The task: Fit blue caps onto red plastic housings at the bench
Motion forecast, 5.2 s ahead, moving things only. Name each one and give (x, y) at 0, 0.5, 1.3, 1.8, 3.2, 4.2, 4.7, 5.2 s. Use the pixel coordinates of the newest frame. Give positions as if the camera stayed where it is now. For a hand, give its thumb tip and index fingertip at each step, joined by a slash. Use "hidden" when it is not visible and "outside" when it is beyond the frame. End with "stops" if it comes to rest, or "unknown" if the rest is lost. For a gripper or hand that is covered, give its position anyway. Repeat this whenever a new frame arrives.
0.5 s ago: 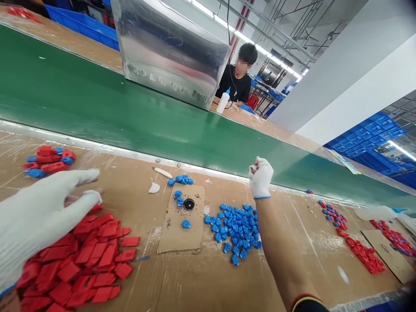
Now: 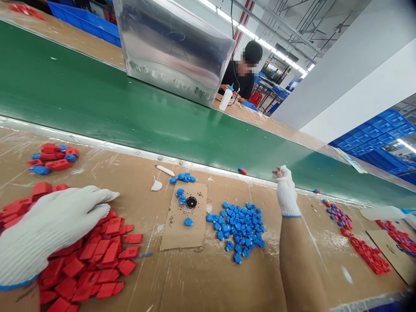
blue cap: hidden (249, 200) (173, 210) (179, 204) (172, 206) hidden hidden (243, 173)
red plastic housing: hidden hidden (152, 218) (138, 193) (144, 209) hidden hidden (246, 174)
left hand: (110, 202)/(113, 199) (102, 191)/(105, 188) (182, 210)/(178, 213) (155, 189)/(153, 180) (177, 210)/(173, 208) (187, 229)/(178, 244) (106, 222)/(121, 207) (116, 210)/(125, 206)
right hand: (264, 176)/(261, 169) (253, 201)/(246, 199) (194, 208)/(194, 216) (202, 200)/(199, 206) (201, 207)/(217, 205) (157, 276)/(166, 256) unknown

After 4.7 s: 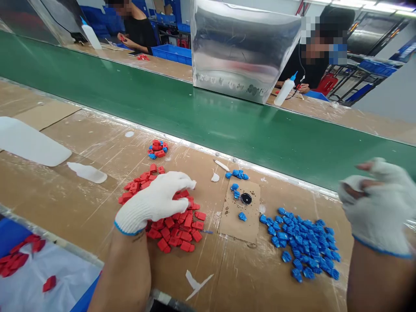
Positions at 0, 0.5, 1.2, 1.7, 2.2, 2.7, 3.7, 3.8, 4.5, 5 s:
blue cap: hidden (310, 180) (322, 192) stops
red plastic housing: hidden (315, 182) (329, 193) stops
blue cap: hidden hidden (297, 219) (264, 194) (253, 194) (250, 196) (252, 198) (252, 198) (272, 202) (254, 209)
red plastic housing: hidden (194, 191) (225, 208) (220, 193) (220, 190) (220, 189) (222, 188) (222, 188) (241, 204) (237, 209)
left hand: (186, 197)/(193, 189) (192, 191)/(196, 189) (228, 214)/(232, 211) (225, 195)/(226, 197) (220, 193)/(224, 191) (219, 194)/(227, 184) (219, 193)/(227, 183) (219, 194)/(227, 183) (240, 212)/(239, 209) (239, 218)/(235, 207)

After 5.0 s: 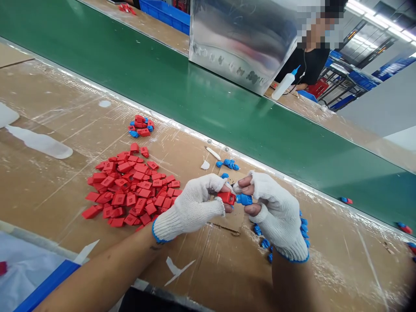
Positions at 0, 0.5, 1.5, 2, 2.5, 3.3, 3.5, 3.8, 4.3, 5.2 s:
blue cap: (244, 199) (237, 200) (283, 186) (311, 177) stops
red plastic housing: (226, 198) (227, 199) (283, 187) (316, 180) stops
blue cap: hidden hidden hidden hidden hidden (236, 187) (237, 189) (253, 179) (233, 192) (279, 180)
red plastic housing: hidden hidden hidden (173, 157) (220, 181) (213, 175) (213, 176) (216, 177) (224, 192) (279, 182)
left hand: (231, 209)/(227, 197) (234, 195)/(226, 213) (161, 181)/(167, 170) (166, 164)/(173, 156) (221, 180)/(207, 175) (221, 175)/(208, 175) (220, 175)/(208, 174) (222, 176)/(215, 170) (228, 194)/(219, 186) (175, 180)/(180, 174)
right hand: (242, 206)/(239, 195) (235, 201)/(233, 201) (304, 155)/(298, 159) (324, 176)/(315, 171) unknown

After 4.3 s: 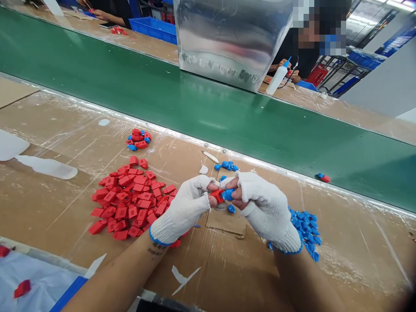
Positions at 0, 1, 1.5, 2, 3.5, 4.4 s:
blue cap: (228, 195) (311, 194) (363, 193) stops
red plastic housing: (217, 196) (299, 196) (370, 196) stops
blue cap: hidden hidden hidden (275, 203) (232, 189) (240, 187)
red plastic housing: hidden hidden (182, 179) hidden (208, 177) (221, 190)
left hand: (221, 198)/(214, 190) (174, 188)/(179, 181) (178, 180)/(182, 177) unknown
right hand: (232, 195)/(233, 206) (291, 148)/(290, 150) (316, 165)/(313, 158) (281, 206)/(276, 207) (242, 191)/(235, 194) (239, 192)/(250, 185)

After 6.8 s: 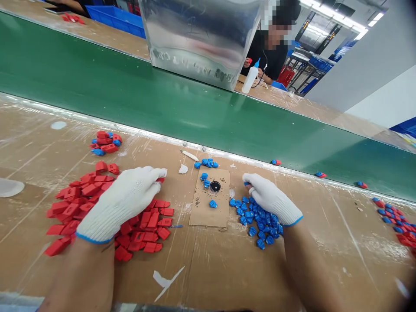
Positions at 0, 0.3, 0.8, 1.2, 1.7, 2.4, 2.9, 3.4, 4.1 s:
blue cap: (247, 183) (229, 176) (214, 184) (217, 184) (222, 183) (217, 186) (219, 184) (218, 185) (208, 190)
red plastic housing: (160, 180) (187, 183) (184, 178) (186, 176) (194, 186) (171, 169) (173, 171) (176, 173) (195, 193)
left hand: (158, 183)/(166, 178) (185, 180)/(190, 178) (188, 177)/(187, 173) (189, 177)/(186, 169) (199, 191)/(191, 179) (175, 175)/(169, 167) (176, 176)/(173, 168) (178, 177)/(175, 169) (200, 196)/(191, 188)
right hand: (252, 189)/(246, 188) (232, 176)/(227, 176) (216, 185)/(219, 191) (215, 184)/(218, 191) (219, 193)/(224, 182) (214, 186)/(220, 188) (216, 185)/(221, 186) (216, 185)/(221, 187) (203, 199)/(210, 189)

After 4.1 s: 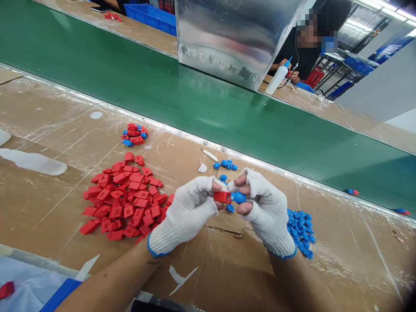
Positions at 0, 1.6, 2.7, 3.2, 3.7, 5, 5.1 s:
blue cap: (239, 198) hidden (322, 158) (350, 179) (287, 167) (312, 175) (312, 175)
red plastic housing: (222, 198) hidden (322, 165) (351, 183) hidden (319, 176) (319, 176)
left hand: (227, 202)/(218, 191) (165, 175)/(169, 163) (181, 203)/(190, 200) unknown
right hand: (236, 207)/(239, 196) (286, 149)/(290, 159) (332, 153)/(312, 161) (363, 164)/(344, 166) (293, 166)/(294, 162) (302, 216)/(293, 210) (296, 223)/(289, 221)

